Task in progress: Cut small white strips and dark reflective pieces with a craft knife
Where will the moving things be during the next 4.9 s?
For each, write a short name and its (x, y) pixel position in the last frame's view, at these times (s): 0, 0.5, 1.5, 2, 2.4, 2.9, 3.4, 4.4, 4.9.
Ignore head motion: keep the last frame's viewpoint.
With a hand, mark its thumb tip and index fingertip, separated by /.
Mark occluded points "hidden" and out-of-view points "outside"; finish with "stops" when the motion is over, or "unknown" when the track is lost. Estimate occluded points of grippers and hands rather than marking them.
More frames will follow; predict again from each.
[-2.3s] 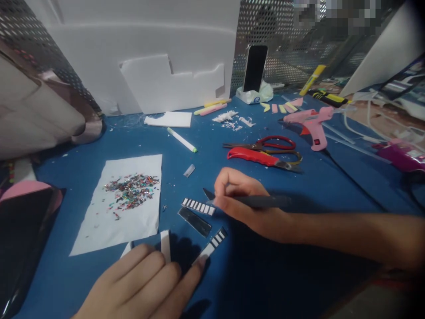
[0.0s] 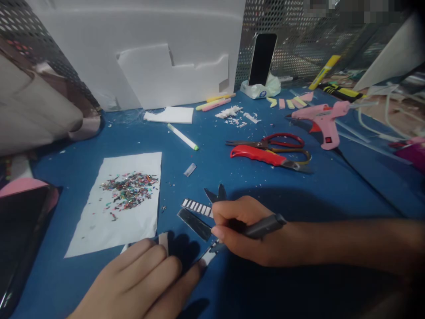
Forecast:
gray marker pen: (249, 232) (247, 232) (245, 235) (245, 236) (245, 233) (251, 237) (239, 244) (238, 242) (258, 221)
left hand: outside/(201, 269) outside/(202, 268) outside/(203, 268) (172, 306)/(203, 268) outside/(203, 267) outside/(201, 277) outside/(197, 276) outside/(196, 277) outside/(195, 284)
right hand: (213, 235)/(238, 239) (215, 232)/(237, 236) (213, 240)/(237, 240) (211, 243)/(238, 240) (211, 240)/(238, 240) (217, 233)/(236, 240) (206, 257)/(230, 250) (205, 256)/(230, 248) (225, 209)/(234, 226)

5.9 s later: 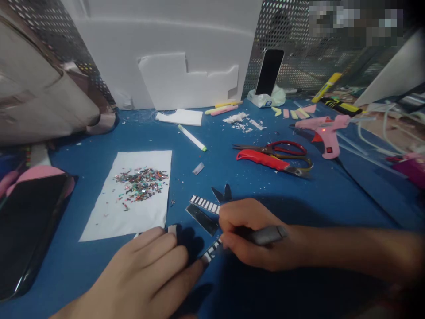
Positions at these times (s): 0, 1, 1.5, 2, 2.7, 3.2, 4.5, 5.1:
gray marker pen: (249, 238) (242, 244) (248, 246) (247, 247) (253, 258) (254, 257) (248, 255) (257, 229)
white strip with black stripes: (214, 249) (214, 249) (214, 249) (219, 267) (220, 263) stops
left hand: (193, 316)/(206, 263) outside/(201, 266) (194, 312)/(205, 264) (192, 318)/(198, 270) outside/(204, 279) outside/(207, 276) (200, 317)/(208, 280) (179, 292)/(183, 305)
right hand: (221, 243)/(243, 247) (217, 256)/(230, 251) (219, 256)/(235, 253) (221, 258)/(237, 255) (227, 270)/(245, 268) (228, 270)/(248, 266) (227, 262)/(247, 260) (230, 222)/(244, 242)

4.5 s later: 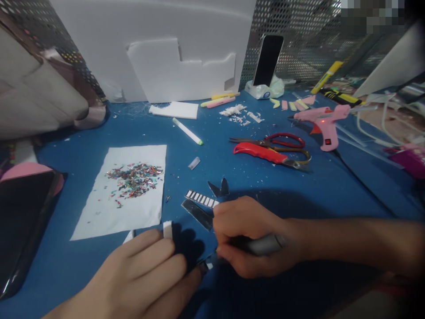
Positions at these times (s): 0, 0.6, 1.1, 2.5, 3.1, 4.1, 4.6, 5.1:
gray marker pen: (244, 249) (253, 223) (249, 230) (249, 229) (251, 230) (251, 232) (257, 231) (260, 227)
left hand: (195, 313)/(203, 274) (174, 287)/(179, 300) (180, 299)/(203, 290) unknown
right hand: (223, 256)/(243, 254) (226, 217)/(240, 237) (220, 224)/(240, 242) (220, 226)/(240, 242) (221, 230)/(241, 243) (223, 235)/(248, 242) (226, 235)/(251, 245) (227, 222)/(250, 240)

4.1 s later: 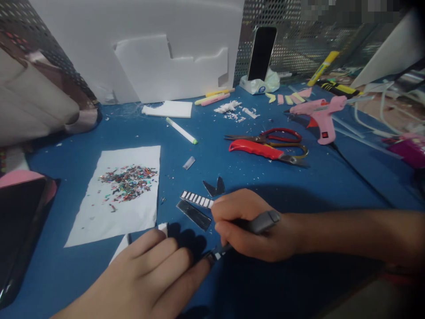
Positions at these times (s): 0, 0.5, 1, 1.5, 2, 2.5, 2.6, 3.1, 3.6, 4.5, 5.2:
gray marker pen: (246, 232) (252, 230) (254, 226) (255, 225) (260, 222) (260, 217) (261, 216) (246, 250) (238, 256) (242, 260) (246, 260)
left hand: outside/(210, 263) (183, 304)/(207, 269) (162, 247)/(152, 269) (153, 244)/(138, 254) unknown
right hand: (217, 236)/(243, 242) (219, 236)/(245, 245) (220, 223)/(245, 240) (223, 220)/(247, 237) (227, 215)/(255, 238) (229, 205)/(254, 234) (231, 202)/(254, 234) (220, 266)/(228, 260) (210, 285)/(217, 265) (214, 293)/(218, 271) (221, 288)/(226, 277)

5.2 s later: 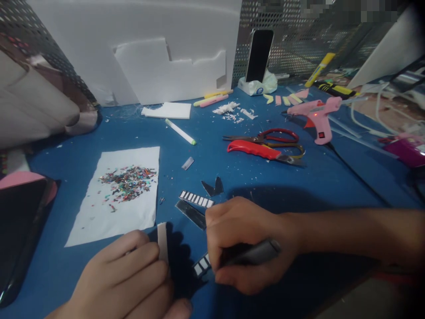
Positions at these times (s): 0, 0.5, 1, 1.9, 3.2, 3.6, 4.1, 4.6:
gray marker pen: (243, 257) (249, 206) (246, 189) (246, 190) (245, 190) (253, 217) (248, 217) (244, 214)
white strip with black stripes: (207, 261) (207, 261) (208, 251) (208, 233) (189, 223) stops
right hand: (218, 284)/(223, 274) (225, 184)/(240, 219) (233, 164)/(237, 196) (233, 166)/(237, 196) (228, 168)/(235, 201) (223, 204)/(249, 233) (219, 213)/(248, 233) (213, 204)/(240, 227)

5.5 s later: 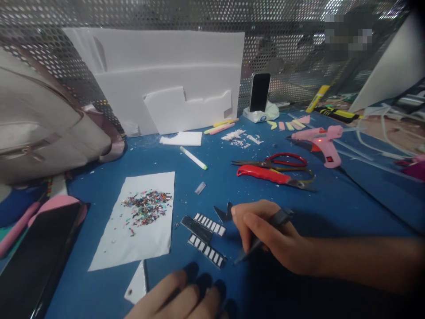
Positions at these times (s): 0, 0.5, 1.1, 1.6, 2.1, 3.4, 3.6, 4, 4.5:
gray marker pen: (263, 236) (262, 234) (262, 235) (261, 235) (262, 237) (264, 250) (262, 254) (258, 251) (252, 247)
plain white strip: hidden hidden (210, 299) (211, 299) (207, 299) (205, 288) (203, 289) (214, 303) (220, 293)
right hand: (242, 215)/(252, 255) (240, 213)/(252, 254) (239, 211)/(251, 248) (238, 213)/(250, 249) (237, 217)/(251, 250) (238, 244)/(247, 271) (238, 253)/(239, 267) (236, 245)/(237, 263) (231, 248)/(218, 259)

